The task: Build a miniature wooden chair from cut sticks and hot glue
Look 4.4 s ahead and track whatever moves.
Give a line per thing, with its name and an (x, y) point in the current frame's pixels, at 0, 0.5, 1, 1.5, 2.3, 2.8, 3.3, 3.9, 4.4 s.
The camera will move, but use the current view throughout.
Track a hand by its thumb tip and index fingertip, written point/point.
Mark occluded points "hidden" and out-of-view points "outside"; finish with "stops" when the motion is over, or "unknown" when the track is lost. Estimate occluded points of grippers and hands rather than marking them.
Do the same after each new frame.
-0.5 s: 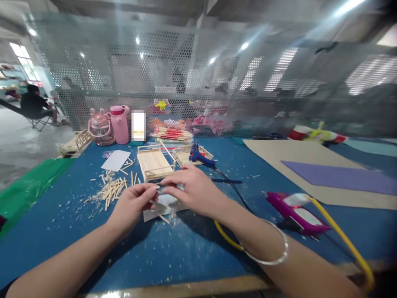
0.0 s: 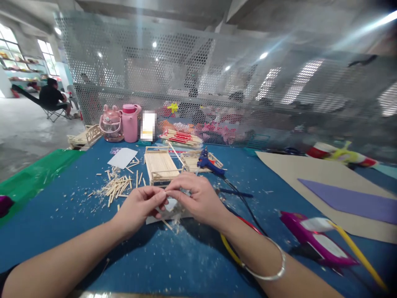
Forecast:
miniature wooden chair frame: (162, 165) (162, 166) (167, 187) (163, 190) stops
short wooden stick piece: (166, 193) (164, 190) (162, 188) (159, 185) (157, 185) hidden hidden hidden hidden
left hand: (168, 191)/(167, 199) (160, 179)/(159, 178) (163, 189)/(168, 182) (164, 191)/(168, 185) (160, 185)/(164, 190) (161, 185)/(163, 192) (161, 185)/(162, 193) stops
right hand: (168, 190)/(165, 195) (175, 176)/(174, 176) (172, 184)/(168, 183) (166, 182)/(160, 184) (165, 185)/(159, 188) (164, 183)/(158, 184) stops

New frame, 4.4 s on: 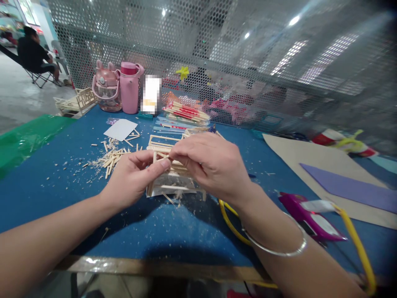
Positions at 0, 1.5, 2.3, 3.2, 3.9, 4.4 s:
miniature wooden chair frame: (170, 165) (172, 165) (171, 166) (171, 166) (172, 162) (165, 139)
short wooden stick piece: hidden (169, 155) (168, 156) (168, 156) (170, 156) (196, 162)
left hand: (172, 160)/(172, 169) (168, 160)/(174, 154) (171, 157)/(176, 159) (170, 157)/(170, 170) (178, 172)/(178, 162) (164, 154)/(167, 147)
right hand: (177, 151)/(168, 157) (173, 153)/(172, 156) (170, 154)/(171, 158) (172, 154)/(171, 158) (177, 154)/(169, 153) (201, 160)/(197, 160)

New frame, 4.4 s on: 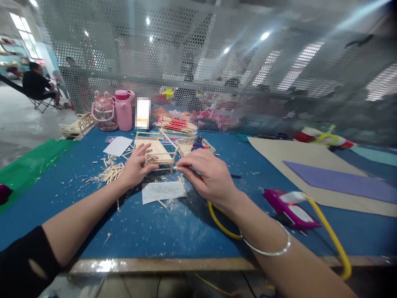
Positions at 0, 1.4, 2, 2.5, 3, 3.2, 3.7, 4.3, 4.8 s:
short wooden stick piece: (175, 168) hidden hidden (172, 179) (170, 177) hidden hidden hidden hidden
left hand: (156, 164)/(158, 159) (169, 195)/(164, 197) (168, 196)/(164, 198) (167, 187)/(170, 180) (168, 175)/(167, 179) (172, 180)/(167, 182) (165, 183)/(168, 184) (165, 190)/(165, 191) (164, 191)/(166, 191)
right hand: (177, 167)/(176, 167) (175, 183)/(178, 188) (175, 183)/(176, 187) (173, 175)/(172, 181) (169, 177)/(170, 178) (172, 179)/(164, 178) (175, 179)/(175, 182) (174, 182)/(175, 187) (173, 183)/(175, 187)

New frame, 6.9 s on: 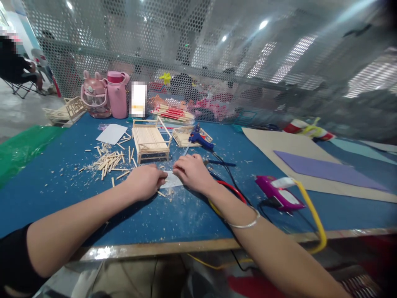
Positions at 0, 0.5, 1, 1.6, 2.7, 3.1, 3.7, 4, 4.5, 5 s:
miniature wooden chair frame: (151, 139) (152, 139) (162, 150) (161, 151) (157, 151) (157, 151) (163, 152) stops
short wooden stick piece: hidden (180, 168) (166, 131) (155, 144) (154, 145) (158, 147) (163, 151) (165, 152) (167, 155) (163, 152)
left hand: (163, 180)/(165, 181) (146, 151)/(144, 151) (153, 145)/(157, 149) (155, 146)/(162, 147) (156, 145)/(161, 147) (155, 146)/(159, 147) (163, 149)/(163, 159) (167, 158)/(166, 149) (167, 160)/(169, 160) (164, 154)/(167, 154)
right hand: (173, 168)/(175, 173) (179, 160)/(179, 165) (175, 131)/(168, 133) (162, 140)/(155, 145) (160, 144)/(156, 146) (162, 140)/(154, 138) (168, 155)/(160, 153) (169, 153)/(165, 152) (171, 157)/(165, 157) (173, 156)/(164, 157)

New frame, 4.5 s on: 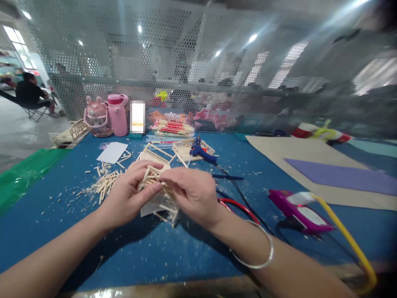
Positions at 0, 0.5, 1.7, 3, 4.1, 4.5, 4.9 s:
scissors with yellow and red handles: (223, 203) (223, 203) (223, 203) (223, 203) (212, 204) (207, 185) (165, 184)
miniature wooden chair frame: (158, 177) (155, 176) (157, 177) (152, 157) (148, 154) stops
short wooden stick piece: (159, 180) (154, 177) (158, 178) (175, 159) (159, 183) (158, 180) hidden
left hand: (160, 183)/(163, 182) (156, 178)/(161, 177) (156, 180)/(160, 180) (149, 167)/(150, 165) (161, 181)/(163, 184) (158, 178)/(158, 182) (157, 181)/(155, 182)
right hand: (163, 181)/(157, 181) (165, 180)/(155, 182) (162, 180)/(168, 178) (178, 159)/(177, 161) (221, 219)/(215, 203) (201, 193)/(188, 172) (154, 200)/(159, 177)

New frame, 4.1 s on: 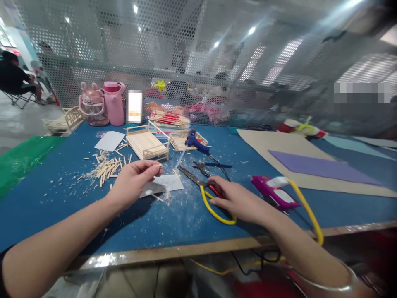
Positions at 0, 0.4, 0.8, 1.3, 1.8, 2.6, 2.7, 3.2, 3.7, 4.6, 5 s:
scissors with yellow and red handles: (206, 185) (204, 166) (167, 165) (169, 167) (170, 171) (168, 164) (168, 166) (170, 170) (171, 171) (172, 174) (172, 170)
left hand: (162, 165)/(163, 168) (161, 161)/(159, 165) (159, 163)/(157, 165) (161, 170)/(157, 177) (163, 173)/(163, 172) (161, 166)/(159, 170) (162, 167)/(159, 172) (161, 170)/(163, 175) (160, 172)/(161, 172) (160, 171)/(161, 170) (162, 164)/(160, 166)
right hand: (213, 199)/(208, 186) (197, 175)/(187, 157) (155, 182)/(160, 162) (154, 184)/(160, 161) (153, 189)/(157, 163) (155, 182)/(159, 158) (155, 184)/(160, 159) (153, 187)/(158, 164) (154, 187)/(159, 161) (156, 188)/(159, 166) (153, 179)/(156, 167)

